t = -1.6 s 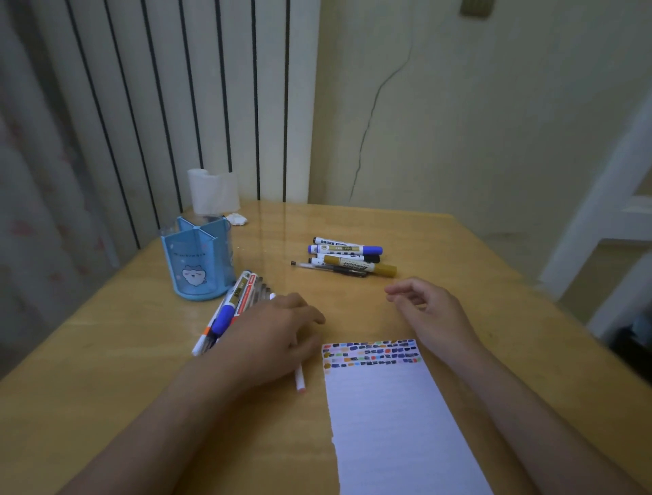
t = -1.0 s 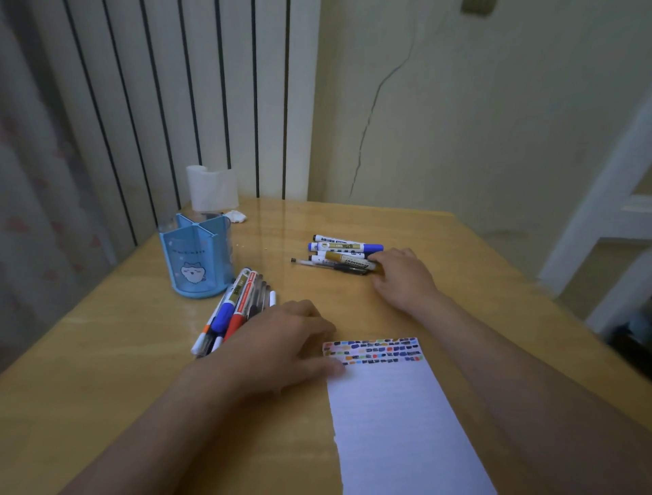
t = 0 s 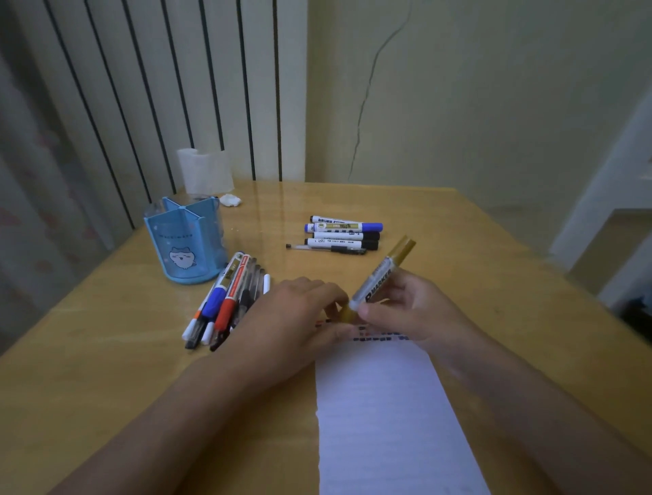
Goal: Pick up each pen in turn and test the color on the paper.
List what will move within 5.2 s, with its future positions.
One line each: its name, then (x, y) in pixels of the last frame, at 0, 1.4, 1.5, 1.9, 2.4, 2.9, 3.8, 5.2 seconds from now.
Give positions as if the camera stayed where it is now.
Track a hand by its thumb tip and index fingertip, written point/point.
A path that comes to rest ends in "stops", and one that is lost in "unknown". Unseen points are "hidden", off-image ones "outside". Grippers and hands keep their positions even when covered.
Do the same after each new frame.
gold permanent marker: (377, 279) (411, 279) (404, 283) (393, 295) (377, 302) (374, 306) stops
left hand: (359, 325)/(354, 300) (317, 298)/(323, 285) (322, 327)/(316, 290) (332, 367)/(317, 311) stops
right hand: (352, 310)/(355, 285) (410, 261)/(399, 278) (405, 268)/(395, 280) (383, 283)/(385, 296) (357, 310)/(361, 310) (352, 320)/(357, 311) stops

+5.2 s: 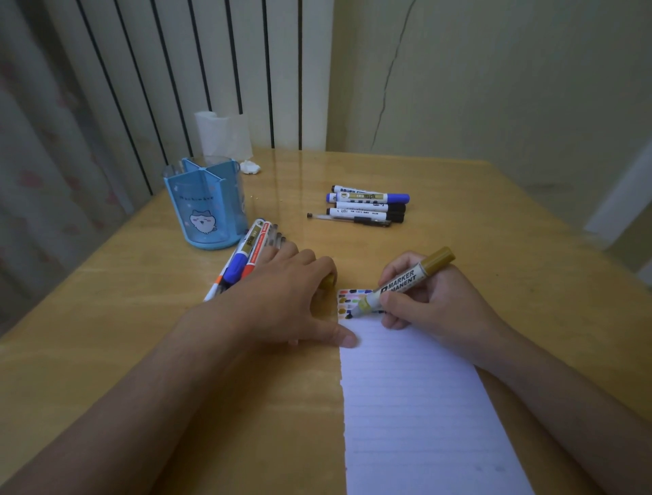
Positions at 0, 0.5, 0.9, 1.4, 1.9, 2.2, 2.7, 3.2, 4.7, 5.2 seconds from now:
gold permanent marker: (402, 282) (419, 258) (410, 261) (392, 266) (391, 269) (393, 268) (390, 266) (297, 220) (293, 239) (293, 239)
left hand: (359, 339)/(340, 280) (363, 327)/(343, 275) (373, 313)/(355, 261) (343, 276)/(357, 246) (347, 273)/(351, 262) (349, 273)/(353, 263) (363, 284)/(381, 229) (313, 249)/(308, 246) (334, 283)/(348, 275) (361, 328)/(356, 276)
right hand: (379, 295)/(385, 287) (400, 268)/(399, 257) (408, 251)/(397, 251) (399, 277)/(390, 258) (393, 281)/(392, 260) (395, 278)/(393, 262) (411, 262)/(413, 233) (411, 263)/(401, 260) (416, 265)/(406, 259) (390, 236)/(379, 211)

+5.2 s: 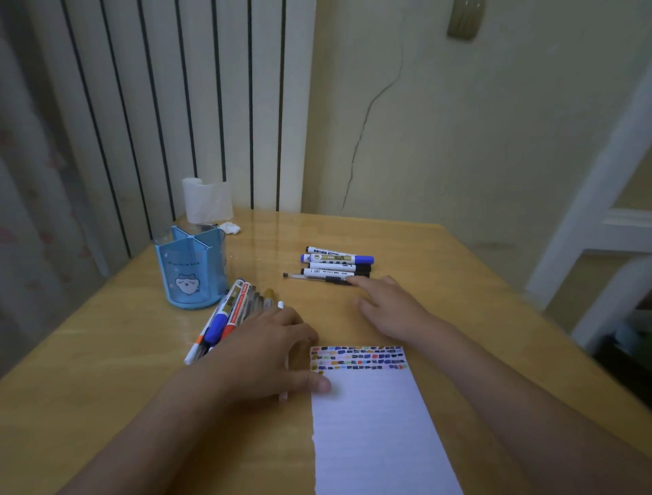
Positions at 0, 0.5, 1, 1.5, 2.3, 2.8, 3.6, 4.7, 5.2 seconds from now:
clear gel pen with black grip: (322, 279) (329, 283) (343, 282) (387, 323) (386, 337) (387, 342) (391, 343) (418, 315) (389, 327)
left hand: (331, 383)/(327, 334) (328, 391)/(327, 334) (331, 388)/(328, 332) (349, 345)/(351, 323) (346, 349)/(343, 357) (343, 351)/(348, 366) (365, 349)/(349, 357) (333, 380)/(333, 320) (345, 413)/(338, 346)
right hand: (358, 295)/(347, 272) (347, 290)/(342, 276) (363, 295)/(356, 294) (357, 344)/(364, 334) (368, 325)/(348, 340) (373, 329)/(350, 345) (353, 330)/(356, 358) (406, 303)/(397, 329) (360, 348)/(363, 346)

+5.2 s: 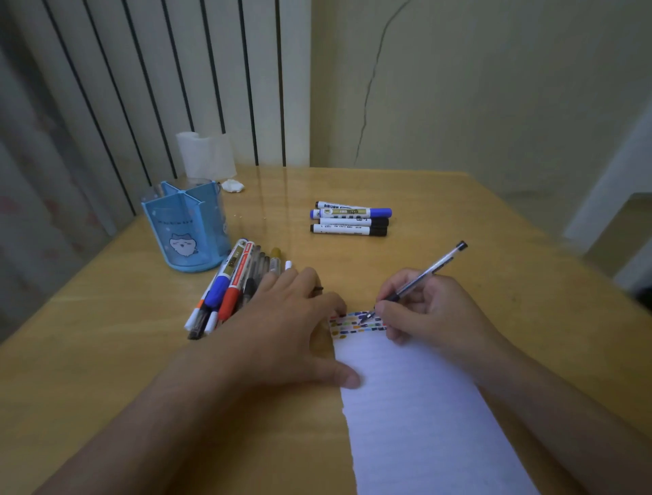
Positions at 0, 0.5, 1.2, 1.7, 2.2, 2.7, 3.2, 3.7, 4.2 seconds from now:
clear gel pen with black grip: (413, 284) (399, 297) stops
left hand: (362, 381)/(352, 306) (358, 362)/(350, 304) stops
right hand: (377, 308)/(381, 306) (363, 322)/(364, 321) stops

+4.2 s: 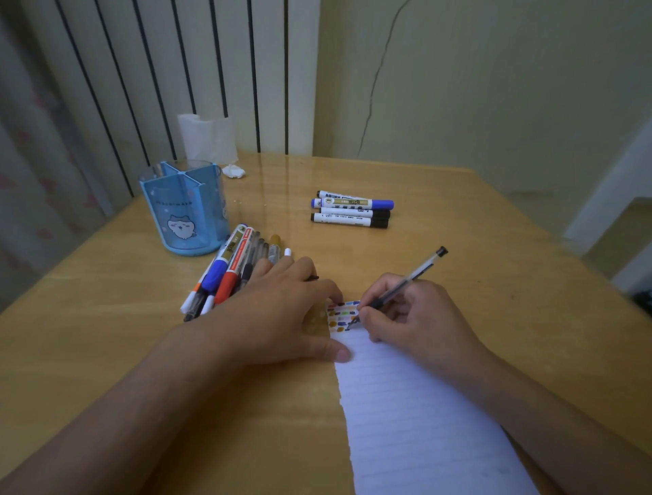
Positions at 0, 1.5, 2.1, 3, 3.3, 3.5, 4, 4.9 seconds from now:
clear gel pen with black grip: (398, 288) (398, 290) (400, 287) (412, 275) (419, 268) (414, 267) (396, 277) (395, 280)
left hand: (355, 352)/(349, 292) (354, 351)/(350, 293) (354, 349)/(350, 292) (298, 272)/(334, 249) (314, 269)/(336, 248) (322, 272)/(340, 261) (331, 277)/(353, 265) (332, 294)/(355, 279)
right hand: (361, 312)/(363, 313) (361, 312)/(363, 314) (365, 313)/(366, 312) (373, 297)/(380, 292) (400, 260)/(383, 264) (399, 260)/(391, 266) (384, 275)/(384, 280) (381, 277)/(383, 286)

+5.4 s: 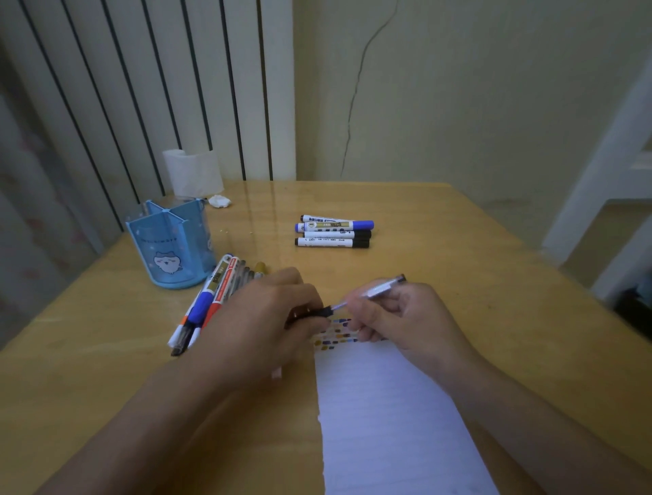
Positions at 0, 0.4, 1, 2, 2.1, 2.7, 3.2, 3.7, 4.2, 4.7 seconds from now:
clear gel pen with black grip: (351, 301) (246, 278) hidden (245, 286) stops
white marker with black cap: (332, 242) (332, 242) (332, 242) (332, 242) (326, 242) (342, 256) (338, 288) (367, 286) (382, 312) (382, 306)
left hand: (329, 316)/(328, 310) (259, 288)/(258, 285) (287, 302)/(295, 286) (336, 365)/(330, 306) (334, 369)/(328, 306) (335, 374)/(331, 308) (347, 336)/(342, 292) (354, 333)/(357, 305) (355, 329)/(339, 335) (361, 331)/(351, 308)
right hand: (351, 299)/(346, 304) (367, 292)/(356, 308) (368, 295)/(355, 311) (352, 255)/(343, 229) (349, 257)/(340, 233) (361, 261)/(355, 252) (353, 318)/(352, 306) (343, 324)/(354, 311) (348, 305)/(353, 338) (358, 295)/(358, 327)

